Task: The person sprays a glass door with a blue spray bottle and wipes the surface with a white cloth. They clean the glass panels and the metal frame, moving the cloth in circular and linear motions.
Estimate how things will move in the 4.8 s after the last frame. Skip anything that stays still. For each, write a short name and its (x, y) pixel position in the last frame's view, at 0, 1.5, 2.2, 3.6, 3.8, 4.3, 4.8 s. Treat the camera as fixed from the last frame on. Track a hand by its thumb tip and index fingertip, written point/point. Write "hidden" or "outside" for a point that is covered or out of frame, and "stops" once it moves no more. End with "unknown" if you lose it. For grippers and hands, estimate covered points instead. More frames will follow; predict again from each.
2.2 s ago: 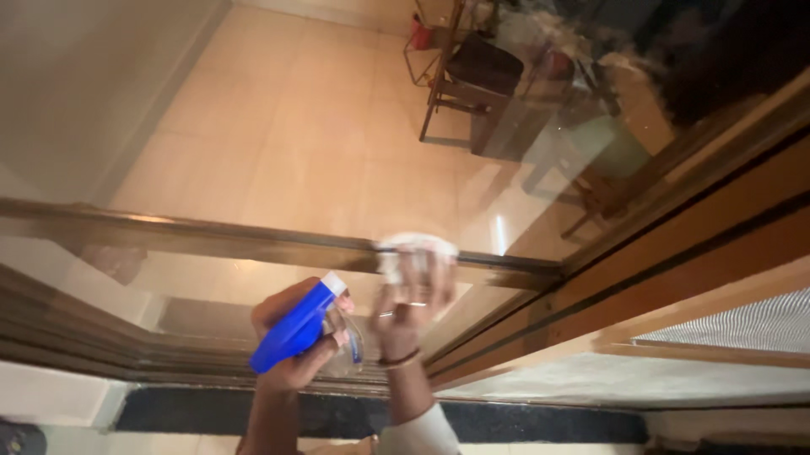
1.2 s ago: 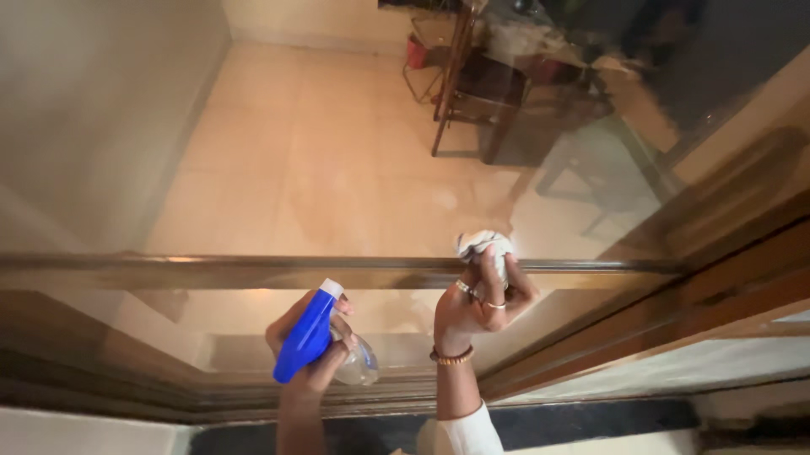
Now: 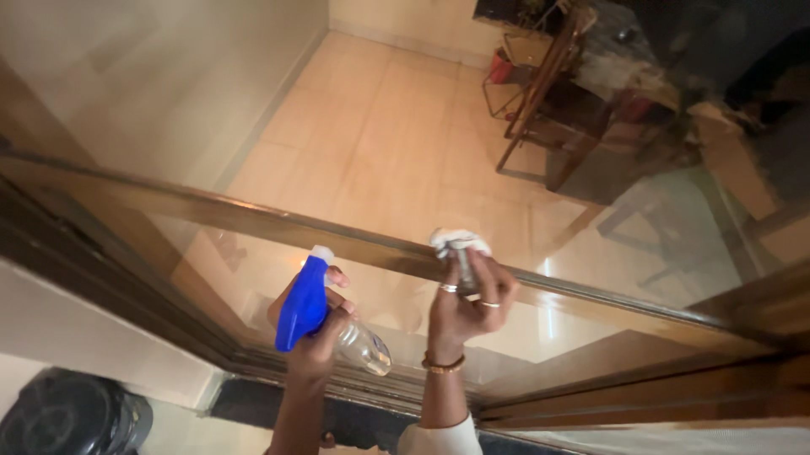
clear spray bottle with blue trigger head: (316, 312) (225, 261) (244, 272) (287, 313) (281, 313) (229, 285) (182, 260)
white cloth: (459, 249) (377, 214) (363, 233) (467, 238) (486, 242) (378, 213) (284, 184)
left hand: (347, 306)/(339, 277) (253, 268)/(250, 258) (270, 286)/(270, 273) (320, 313)/(316, 301) (312, 314)/(309, 297) (262, 287)/(261, 267) (213, 263)/(213, 243)
right hand: (460, 252)/(476, 250) (377, 214)/(376, 211) (363, 247)/(372, 232) (452, 242)/(471, 247) (470, 241)/(485, 252) (374, 222)/(373, 211) (262, 205)/(272, 175)

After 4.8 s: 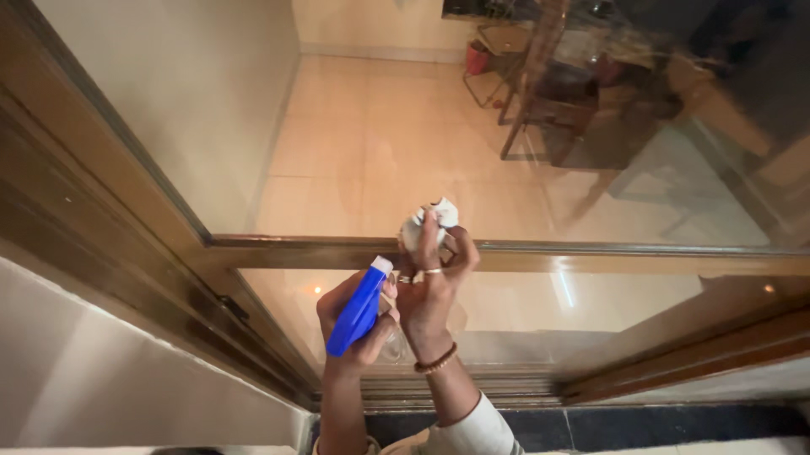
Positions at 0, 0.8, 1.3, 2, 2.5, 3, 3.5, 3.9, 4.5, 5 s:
clear spray bottle with blue trigger head: (364, 316) (347, 326) (386, 341) (374, 345) (326, 330) (270, 322) (247, 326) (238, 334) (275, 348) (364, 331)
white cloth: (430, 224) (539, 245) (513, 251) (535, 253) (428, 258) (303, 260) (297, 261) (244, 251) (423, 252) (540, 255)
left hand: (391, 312)/(389, 293) (375, 325)/(374, 300) (417, 342)/(408, 302) (403, 329)/(380, 306) (348, 322)/(336, 306) (297, 314)/(281, 304) (277, 321)/(259, 306) (264, 327)/(247, 303) (306, 340)/(293, 320) (390, 330)/(379, 306)
right hand: (405, 247)/(426, 218) (528, 253)/(549, 246) (499, 253)/(520, 244) (523, 257)/(538, 249) (416, 264)/(428, 261) (318, 285)/(302, 260) (303, 274)/(293, 261) (265, 279)/(239, 251) (416, 253)/(426, 242) (522, 257)/(532, 259)

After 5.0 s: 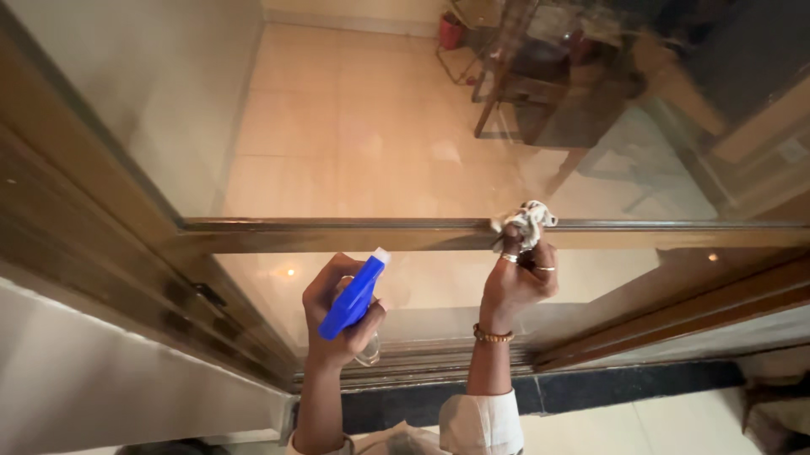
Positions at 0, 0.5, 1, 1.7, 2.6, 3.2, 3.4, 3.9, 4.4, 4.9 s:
clear spray bottle with blue trigger head: (356, 303) (416, 306) (409, 311) (321, 313) (163, 326) (247, 306) (271, 304) (354, 293) (407, 289) (424, 287)
white cloth: (525, 224) (556, 222) (515, 209) (400, 211) (219, 227) (317, 233) (442, 208) (492, 205) (478, 195) (473, 197)
left hand: (382, 301)/(371, 277) (435, 300)/(428, 281) (423, 307)/(416, 285) (346, 311)/(336, 285) (192, 315)/(177, 289) (279, 300)/(264, 273) (304, 293)/(287, 268) (385, 283)/(368, 257) (431, 277)/(416, 260) (451, 280)/(435, 256)
right hand: (508, 226)/(517, 228) (539, 228)/(564, 213) (508, 229)/(527, 202) (359, 249)/(396, 212) (214, 260)/(198, 238) (334, 249)/(321, 249) (429, 225)/(431, 216) (486, 219)/(482, 220) (480, 218)/(482, 212) (489, 224)/(476, 208)

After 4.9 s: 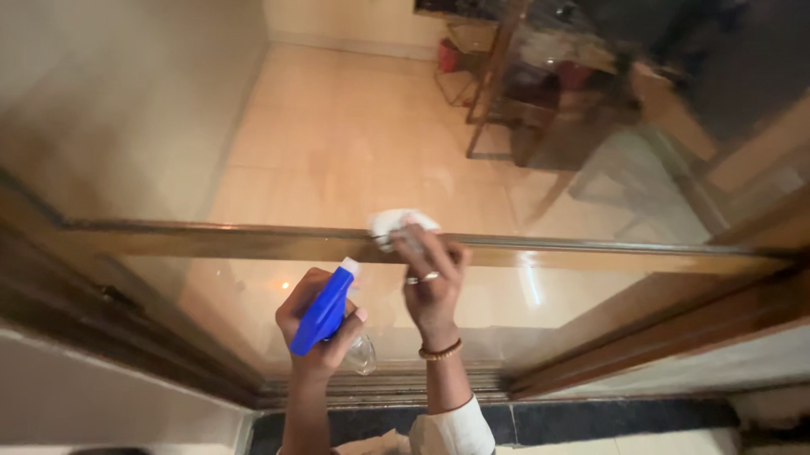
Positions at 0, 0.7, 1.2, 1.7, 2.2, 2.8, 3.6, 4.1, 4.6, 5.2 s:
clear spray bottle with blue trigger head: (332, 316) (352, 328) (364, 341) (462, 303) (548, 289) (548, 290) (586, 352) (663, 331) (700, 326) (661, 324)
white cloth: (401, 227) (542, 242) (553, 242) (570, 225) (636, 230) (604, 236) (664, 254) (713, 251) (720, 238) (684, 214)
left hand: (362, 311)/(346, 285) (383, 329)/(376, 306) (397, 339)/(389, 313) (488, 305)/(481, 277) (568, 284)/(559, 258) (569, 290)/(567, 267) (613, 356)/(623, 337) (691, 333)/(691, 318) (727, 327)/(722, 309) (682, 321)/(679, 301)
right hand: (419, 255)/(401, 238) (515, 255)/(552, 242) (523, 261)/(562, 240) (559, 248)/(579, 228) (628, 241)/(649, 231) (589, 255)/(607, 240) (661, 268)/(674, 261) (695, 261)/(706, 262) (699, 251)/(731, 248) (676, 244)/(694, 222)

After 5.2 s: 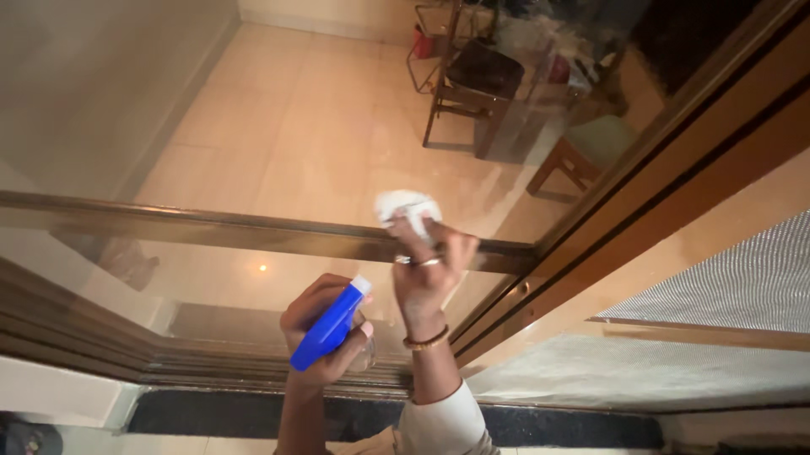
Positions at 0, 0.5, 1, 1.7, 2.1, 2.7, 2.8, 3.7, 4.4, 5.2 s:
clear spray bottle with blue trigger head: (333, 329) (328, 327) (325, 333) (328, 339) (334, 343) (331, 340) (331, 340) (331, 338) (362, 324) (315, 325)
white cloth: (408, 211) (410, 220) (504, 228) (517, 222) (498, 270) (440, 259) (473, 261) (506, 245) (444, 249) (486, 248)
left hand: (366, 327)/(360, 305) (361, 326)/(356, 307) (356, 338)/(356, 313) (359, 345)/(362, 322) (362, 349)/(370, 325) (364, 345)/(365, 324) (362, 344)/(362, 329) (363, 341)/(365, 324) (385, 324)/(386, 301) (344, 322)/(340, 297)
right hand: (411, 243)/(401, 220) (416, 252)/(401, 226) (490, 248)/(503, 239) (500, 242)/(517, 227) (494, 268)/(496, 278) (437, 271)/(446, 249) (467, 274)/(482, 253) (495, 264)/(516, 250) (436, 259)/(440, 252) (462, 258)/(479, 249)

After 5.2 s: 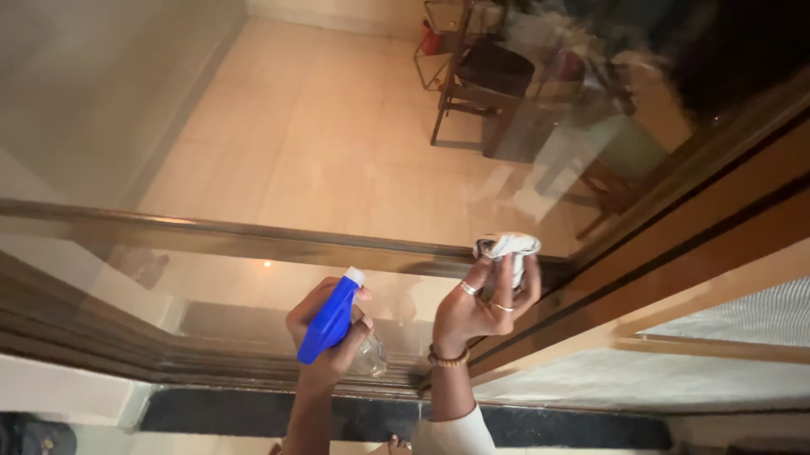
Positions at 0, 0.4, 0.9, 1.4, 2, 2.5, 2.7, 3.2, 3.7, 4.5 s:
clear spray bottle with blue trigger head: (337, 322) (240, 307) (130, 309) (192, 304) (221, 308) (221, 313) (215, 310) (247, 313) (361, 312) (389, 316)
white cloth: (508, 250) (333, 242) (312, 251) (315, 257) (274, 232) (270, 242) (396, 224) (396, 246) (521, 260) (424, 258)
left hand: (365, 320)/(361, 295) (274, 310)/(261, 268) (130, 328)/(157, 276) (222, 300)/(219, 272) (261, 297)/(245, 273) (261, 305)/(244, 284) (256, 305)/(241, 284) (284, 309)/(271, 296) (392, 312)/(382, 296) (415, 311)/(408, 294)
right hand: (482, 259)/(500, 250) (334, 255)/(327, 245) (306, 265)/(303, 256) (311, 267)/(304, 263) (279, 252)/(259, 239) (290, 273)/(265, 251) (375, 241)/(384, 233) (382, 255)/(391, 255) (511, 273)/(524, 260) (427, 276)/(424, 271)

